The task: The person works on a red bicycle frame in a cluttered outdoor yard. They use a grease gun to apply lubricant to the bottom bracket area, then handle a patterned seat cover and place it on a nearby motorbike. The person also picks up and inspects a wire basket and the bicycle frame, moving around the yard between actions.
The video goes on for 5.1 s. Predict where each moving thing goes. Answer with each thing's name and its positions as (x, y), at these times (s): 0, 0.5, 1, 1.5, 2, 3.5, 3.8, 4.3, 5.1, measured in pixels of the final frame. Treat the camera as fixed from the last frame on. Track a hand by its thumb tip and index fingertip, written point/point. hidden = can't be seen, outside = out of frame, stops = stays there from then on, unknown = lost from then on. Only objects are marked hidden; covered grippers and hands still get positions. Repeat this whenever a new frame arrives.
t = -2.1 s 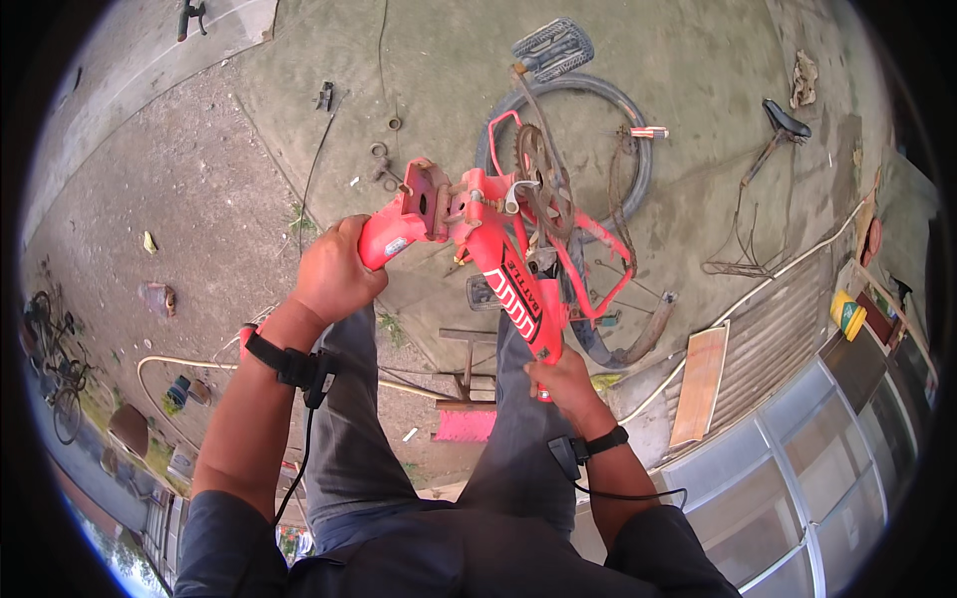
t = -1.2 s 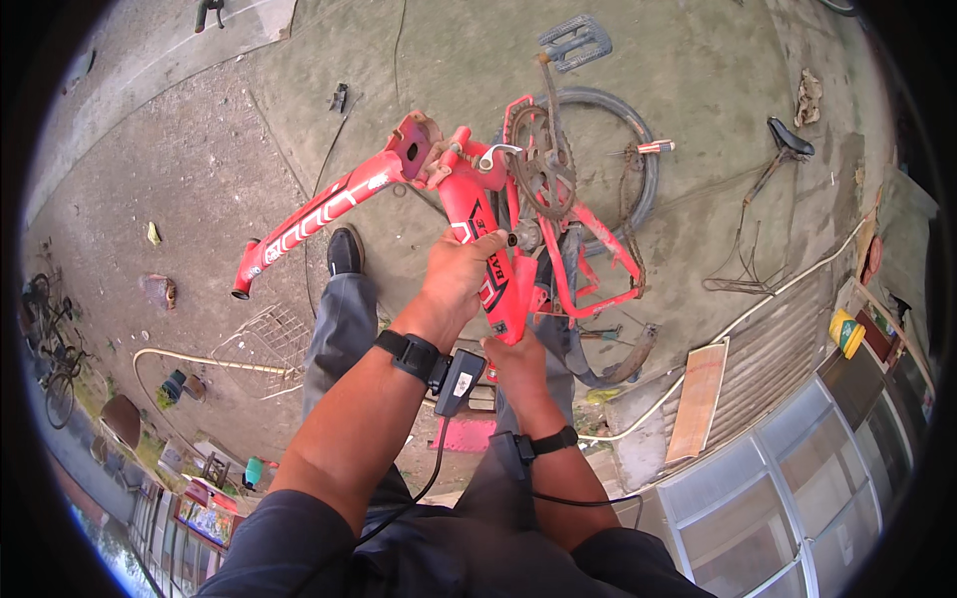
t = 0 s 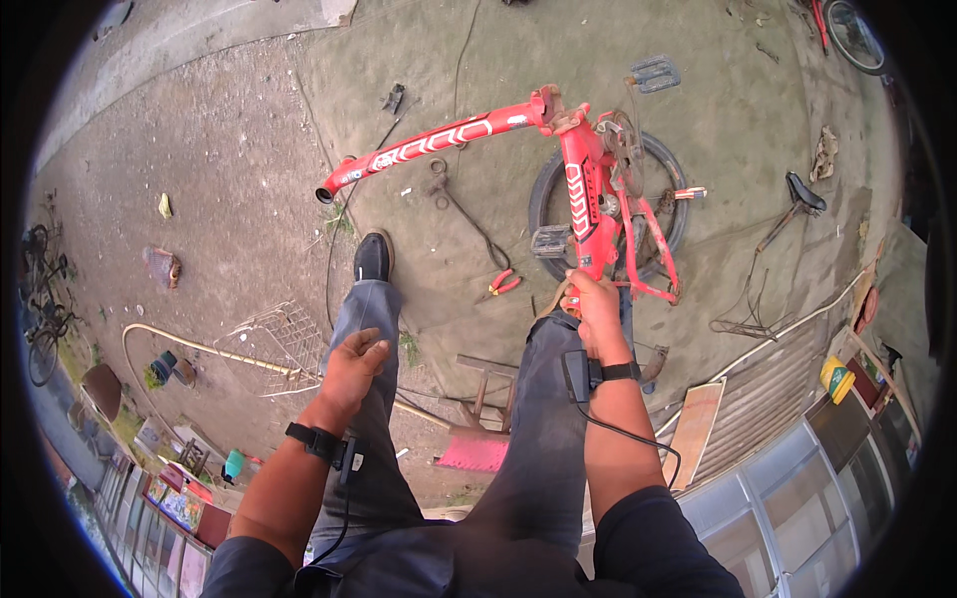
red folding bicycle frame: (580, 147) (597, 93) (590, 117) (555, 160) (497, 199) (486, 227) stops
left hand: (386, 345)/(380, 333) (372, 352)/(369, 340) (344, 333)/(347, 322) (345, 333)/(349, 322) (396, 219)/(389, 196) (398, 204)/(396, 165) (324, 282)/(321, 249) (231, 411)/(224, 385) (107, 304)/(113, 282)
right hand: (570, 270)/(572, 274) (568, 198)/(570, 207) (550, 222)/(551, 231) (503, 260)/(506, 263) (458, 283)/(471, 281) (531, 303)/(540, 296) (532, 349)/(542, 338) (477, 438)/(490, 422) (392, 296)/(431, 278)

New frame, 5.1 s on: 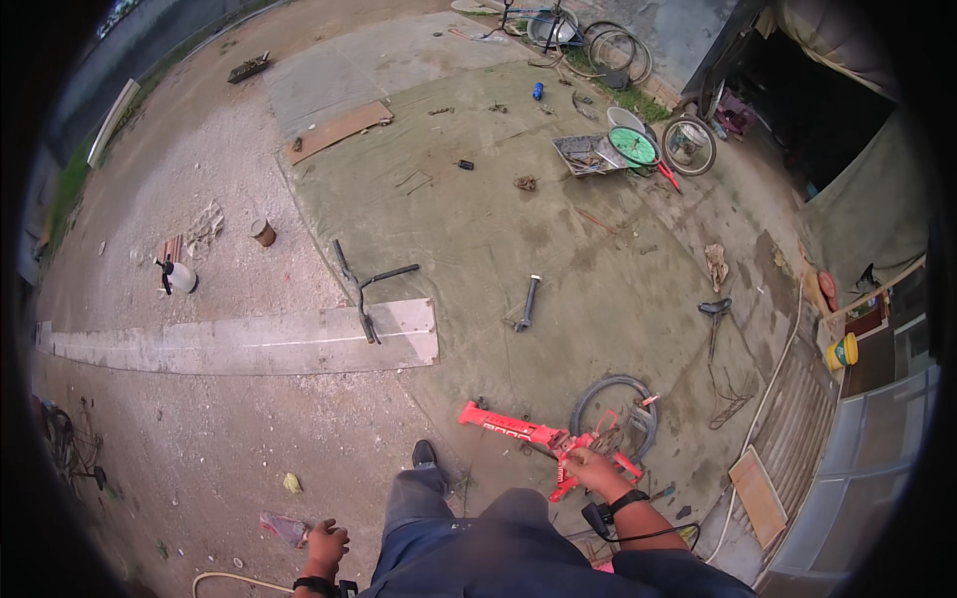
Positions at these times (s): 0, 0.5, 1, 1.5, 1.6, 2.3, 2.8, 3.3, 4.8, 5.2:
left hand: (344, 530)/(333, 520) (314, 431)/(307, 426) (308, 300)/(301, 308) (311, 170)/(306, 180) (309, 140)/(305, 149) (319, 71)/(314, 80) (338, 26)/(335, 32) (361, 11)/(357, 16) outside outside
right hand: (563, 464)/(567, 460) (550, 396)/(553, 398) (531, 207)/(535, 213) (488, 144)/(495, 153) (484, 140)/(490, 150) (445, 44)/(448, 52) (436, 27)/(438, 33) (447, 1)/(448, 6) outside outside

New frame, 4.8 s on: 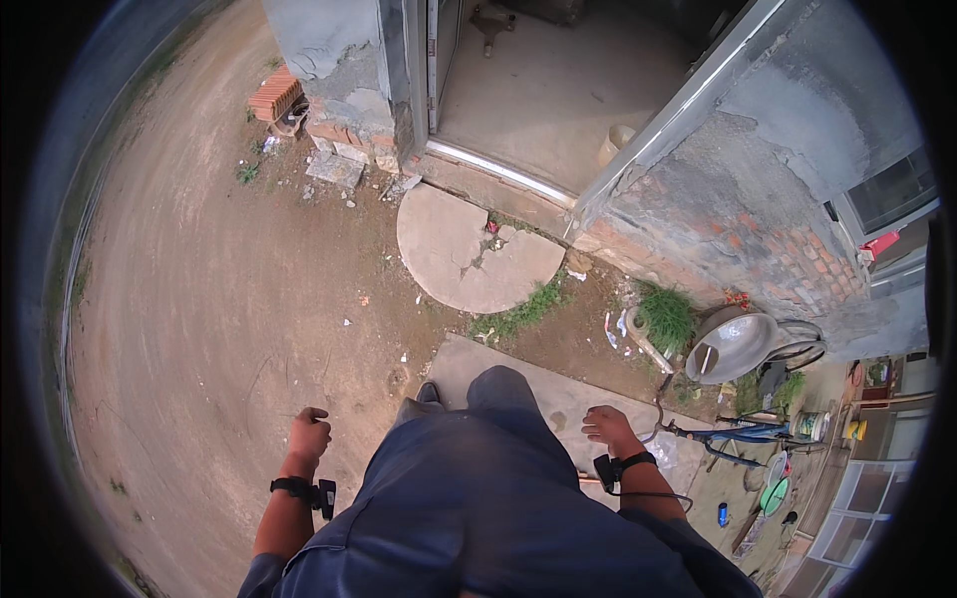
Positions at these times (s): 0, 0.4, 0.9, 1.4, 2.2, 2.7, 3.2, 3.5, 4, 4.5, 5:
oil can with yellow nozzle: (508, 21) (508, 21) (508, 21) (508, 21) (508, 21) (508, 21) (508, 21) (508, 26) (520, 18) outside outside
left hand: (325, 429)/(326, 416) (336, 269)/(342, 264) (391, 107)/(395, 109) (462, 59)/(464, 61) (502, 24)/(501, 28) (526, 21)/(525, 26) (551, 42)/(553, 48) (557, 46)/(560, 52) (556, 40)/(557, 45) outside outside
right hand: (588, 413)/(586, 413) (586, 294)/(583, 298) (582, 149)/(580, 153) (598, 123)/(595, 128) (595, 38)/(594, 38) (551, 11)/(550, 12) (517, 23)/(515, 20) (513, 29)/(511, 26) (525, 21)/(524, 19) outside outside

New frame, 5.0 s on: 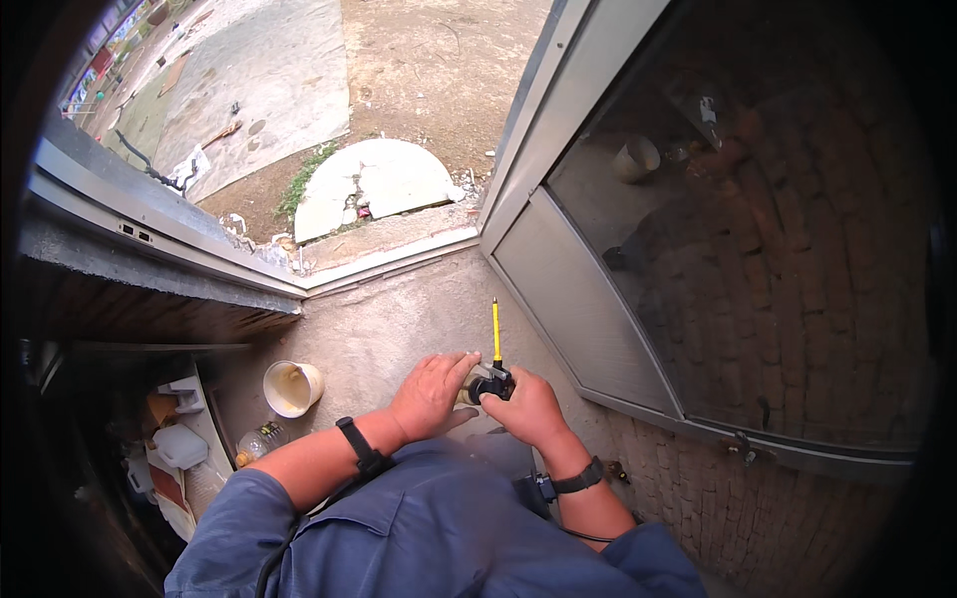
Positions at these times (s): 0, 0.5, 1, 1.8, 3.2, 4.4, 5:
oil can with yellow nozzle: (487, 386) (348, 227) (273, 217) (221, 95) (161, 67) (111, 99) (76, 141)
left hand: (471, 412)/(477, 356) (358, 253)/(342, 202) (288, 231)/(266, 215) (232, 97)/(212, 102) (169, 63)/(158, 75) (116, 96)/(108, 106) (80, 139)/(74, 147)
right hand: (485, 398)/(503, 390) (396, 184)/(405, 201) (379, 86)/(388, 97) (367, 30)/(375, 37) (219, 15)/(223, 17) (139, 65)/(142, 65) (114, 92)/(117, 92)

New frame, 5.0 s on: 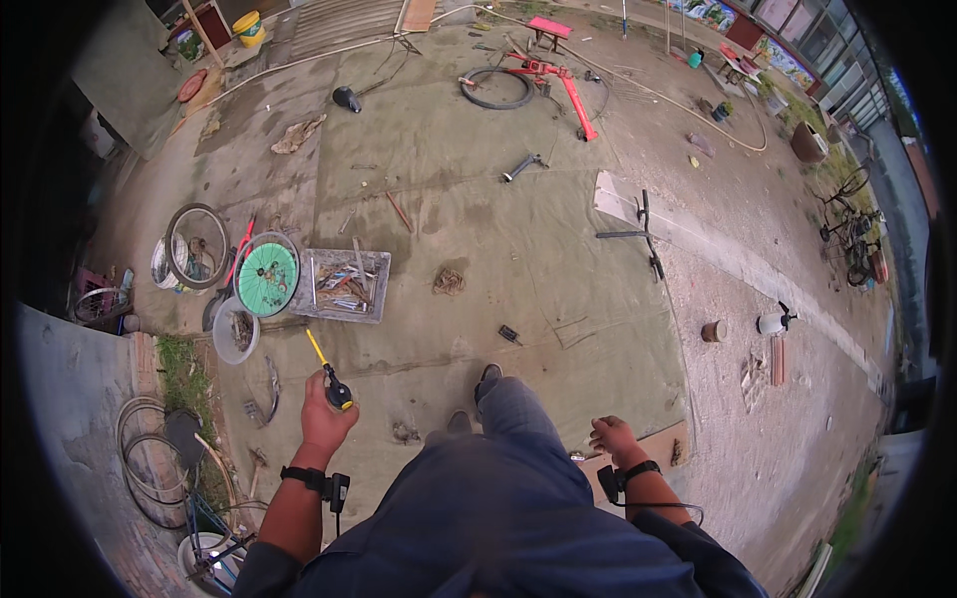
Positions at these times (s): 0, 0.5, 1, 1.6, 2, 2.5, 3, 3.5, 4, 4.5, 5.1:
oil can with yellow nozzle: (338, 393) (332, 268) (343, 109) (363, 33) (382, 1) outside outside outside outside (585, 20) (574, 66)
left hand: (355, 407)/(326, 372) (350, 280)/(323, 255) (352, 116)/(341, 102) (371, 37)/(361, 31) (385, 4)/outside outside outside outside outside (579, 16)/(585, 25) (572, 60)/(573, 69)
right hand: (594, 419)/(592, 424) (557, 212)/(558, 222) (525, 122)/(526, 133) (499, 48)/(500, 56) (494, 30)/(496, 37) (493, 19)/(492, 25) (497, 12)/(493, 16) (477, 16)/(472, 21) (479, 18)/(474, 24) (509, 13)/(504, 16) (515, 16)/(514, 17)

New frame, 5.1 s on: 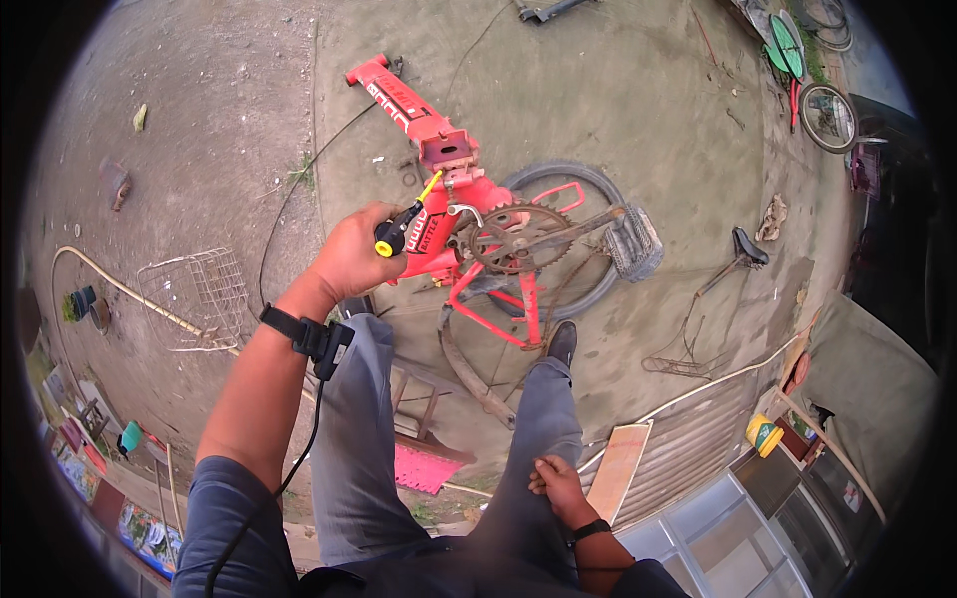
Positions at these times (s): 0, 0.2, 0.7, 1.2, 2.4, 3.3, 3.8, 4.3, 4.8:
oil can with yellow nozzle: (395, 235) (397, 226) (396, 219) (403, 220) (411, 219) (366, 224) (360, 201) (358, 197) (356, 194)
left hand: (401, 260)/(401, 220) (399, 245)/(404, 210) (397, 241)/(406, 206) (399, 241)/(410, 208) (405, 238)/(409, 208) (366, 237)/(393, 200) (360, 217)/(391, 189) (360, 211)/(385, 188) (357, 209)/(385, 185)
right hand: (538, 461)/(534, 461) (536, 463)/(531, 463) (538, 460)/(535, 462) (612, 264)/(638, 245) (622, 249)/(621, 243) (627, 252)/(627, 244) (641, 264)/(642, 255) (647, 271)/(643, 261) (648, 271)/(643, 261)

